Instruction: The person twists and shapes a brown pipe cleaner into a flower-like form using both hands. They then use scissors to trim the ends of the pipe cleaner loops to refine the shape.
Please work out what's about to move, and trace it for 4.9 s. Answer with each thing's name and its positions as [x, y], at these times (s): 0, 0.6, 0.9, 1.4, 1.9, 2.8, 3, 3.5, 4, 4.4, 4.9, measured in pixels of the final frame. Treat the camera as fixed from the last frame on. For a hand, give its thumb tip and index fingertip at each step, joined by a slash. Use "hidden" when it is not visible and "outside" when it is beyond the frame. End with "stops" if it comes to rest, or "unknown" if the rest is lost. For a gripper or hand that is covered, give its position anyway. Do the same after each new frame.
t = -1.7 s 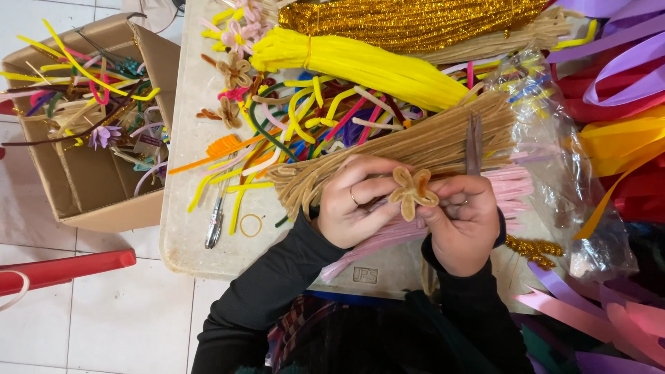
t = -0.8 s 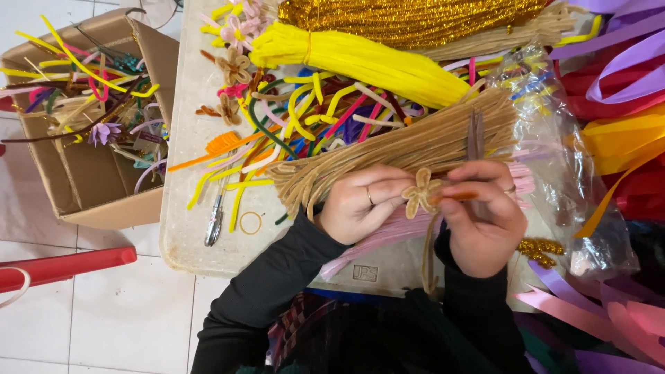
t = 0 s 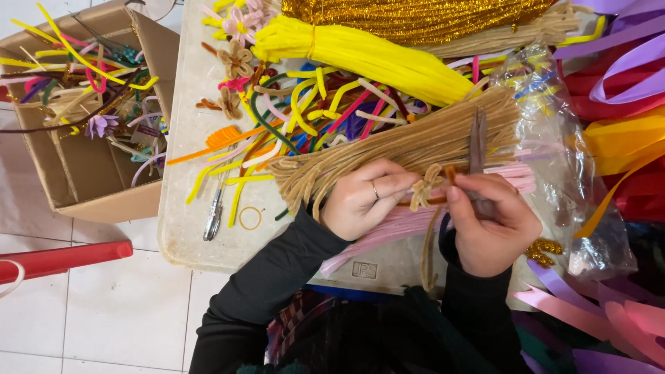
tan pipe cleaner flower with brown stem: [426, 189] [429, 194] [430, 199] [422, 215] [420, 222] [424, 202] [420, 199] [418, 190] [410, 198] [411, 209] [411, 224]
left hand: [408, 183]/[420, 181] [411, 191]/[427, 187] [413, 193]/[428, 193] [416, 210]/[426, 209] [410, 217]/[422, 216] [415, 204]/[422, 194] [412, 201]/[420, 191] [408, 194]/[416, 161] [402, 204]/[414, 174] [403, 218]/[424, 186] [399, 231]/[417, 206]
right hand: [443, 183]/[459, 179] [440, 183]/[445, 180] [436, 198]/[466, 166] [455, 196]/[439, 191] [443, 183]/[434, 188] [398, 233]/[460, 152] [390, 235]/[444, 152] [406, 209]/[440, 167] [411, 209]/[420, 179] [406, 219]/[418, 201] [415, 223]/[420, 213]

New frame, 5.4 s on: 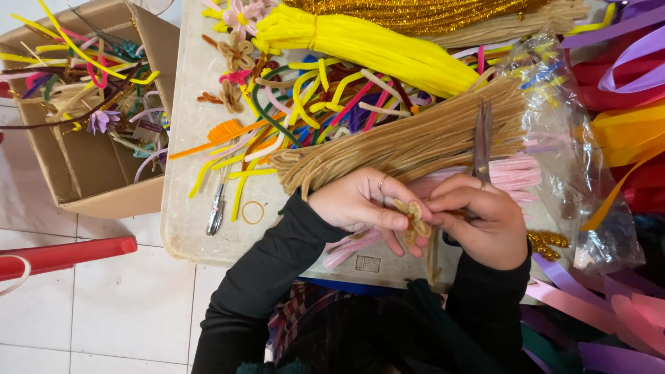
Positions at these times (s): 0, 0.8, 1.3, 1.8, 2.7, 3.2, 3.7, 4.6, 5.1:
tan pipe cleaner flower with brown stem: [414, 221] [407, 194] [418, 187] [409, 196] [407, 200] [408, 213] [409, 241] [402, 250] [404, 237]
left hand: [405, 229]/[428, 214] [350, 284]/[391, 268] [397, 201]/[396, 148] [407, 193]/[416, 175] [410, 208]/[427, 196] [403, 224]/[420, 215] [413, 254]/[436, 243] [409, 257]/[425, 256] [410, 247]/[429, 246]
right hand: [425, 214]/[428, 209] [436, 182]/[437, 183] [443, 183]/[450, 180] [436, 190]/[439, 185] [426, 194]/[423, 187] [421, 188]/[423, 177] [418, 209]/[422, 200] [414, 208]/[418, 211] [417, 200]/[417, 202]

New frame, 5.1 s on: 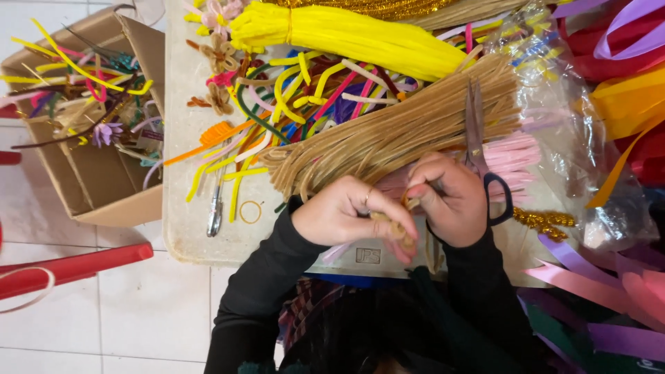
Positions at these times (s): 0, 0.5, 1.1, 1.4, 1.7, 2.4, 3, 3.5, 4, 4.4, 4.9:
tan pipe cleaner flower with brown stem: [396, 225] [405, 158] [403, 165] [400, 167] [400, 171] [404, 207] [400, 237] [400, 269] [401, 209] [402, 212] [416, 208]
left hand: [402, 235]/[420, 233] [393, 162]/[408, 135] [400, 174]/[405, 156] [408, 176]/[407, 151] [408, 175]/[409, 152] [408, 209]/[414, 193] [407, 253]/[419, 240] [398, 275]/[408, 267] [404, 213]/[416, 198] [404, 211]/[416, 197] [416, 213]/[425, 195]
right hand: [407, 187]/[409, 189] [421, 165]/[423, 154] [412, 166]/[425, 151] [413, 168]/[431, 150] [410, 174]/[431, 163] [422, 192]/[429, 175] [419, 230]/[447, 222] [435, 262]/[483, 253] [466, 204]/[471, 189] [481, 225]/[478, 217] [482, 192]/[492, 176]

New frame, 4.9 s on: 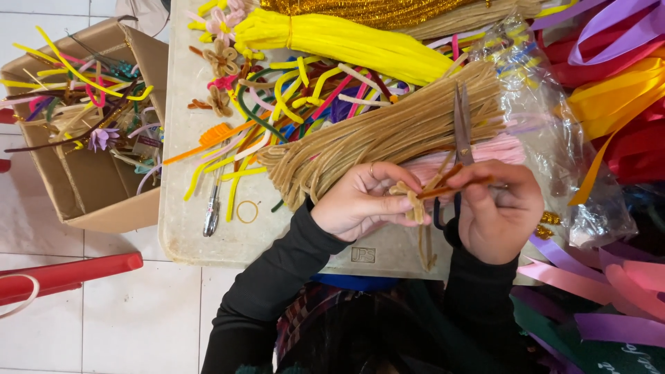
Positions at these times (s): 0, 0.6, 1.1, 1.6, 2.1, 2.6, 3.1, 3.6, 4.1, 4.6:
tan pipe cleaner flower with brown stem: [412, 202] [417, 191] [438, 218] [437, 221] [431, 237] [425, 222] [418, 188] [437, 210] [446, 208] [450, 211]
left hand: [412, 205]/[420, 188] [409, 193]/[415, 183] [439, 227]/[443, 182] [440, 226]/[443, 201] [426, 244]/[436, 227] [422, 229]/[432, 218] [410, 192]/[419, 175] [435, 210]/[433, 191] [441, 212]/[437, 195] [444, 218]/[438, 201]
right hand: [474, 185]/[482, 170] [477, 207]/[480, 198] [491, 209]/[488, 202] [489, 223]/[489, 219] [495, 234]/[499, 217] [487, 245]/[486, 233] [425, 240]/[449, 227] [466, 263]/[486, 228] [457, 213]/[468, 211] [451, 229]/[495, 206]

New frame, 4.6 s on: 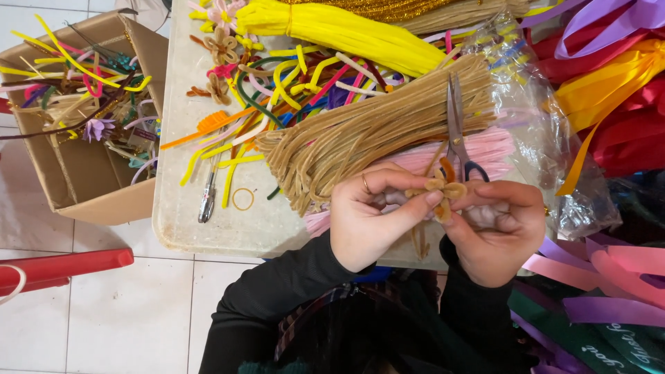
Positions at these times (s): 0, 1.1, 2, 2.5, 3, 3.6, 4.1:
tan pipe cleaner flower with brown stem: [441, 193] [437, 174] [433, 171] [436, 182] [426, 211] [433, 211] [439, 209]
left hand: [435, 197]/[429, 181] [427, 180]/[432, 173] [420, 177]/[419, 171] [423, 189]/[428, 186] [421, 214]/[421, 206] [427, 225]/[439, 200] [430, 225]/[447, 198]
right hand: [441, 212]/[484, 189] [443, 177]/[445, 179] [427, 182]/[440, 179] [432, 183]/[448, 184] [433, 190]/[431, 195] [442, 195]/[437, 197] [456, 187]/[449, 193]

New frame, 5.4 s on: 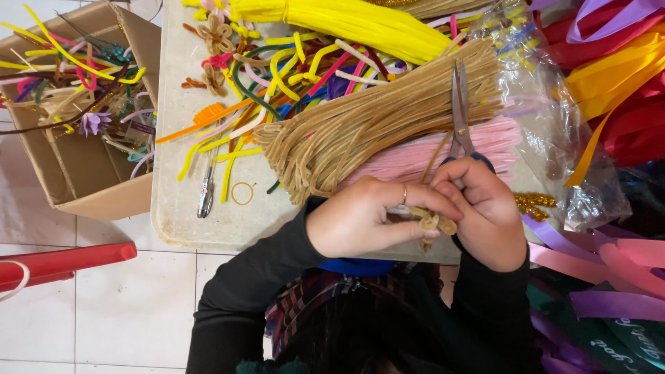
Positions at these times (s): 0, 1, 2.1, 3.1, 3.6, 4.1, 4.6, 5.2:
tan pipe cleaner flower with brown stem: [432, 222] [402, 277] [381, 276] [366, 266] [375, 277] [428, 217] [420, 218] [419, 173]
left hand: [436, 234]/[456, 215] [405, 290]/[426, 282] [378, 281]/[394, 271] [368, 274]/[386, 271] [363, 277]/[395, 292] [421, 233]/[436, 208] [419, 219]/[427, 210] [418, 185]/[422, 157]
right hand: [441, 181]/[435, 186] [445, 236]/[437, 235] [441, 251]/[416, 208] [384, 259]/[378, 255] [382, 273]/[372, 257] [434, 212]/[441, 211] [423, 205]/[413, 206] [432, 169]/[432, 173]

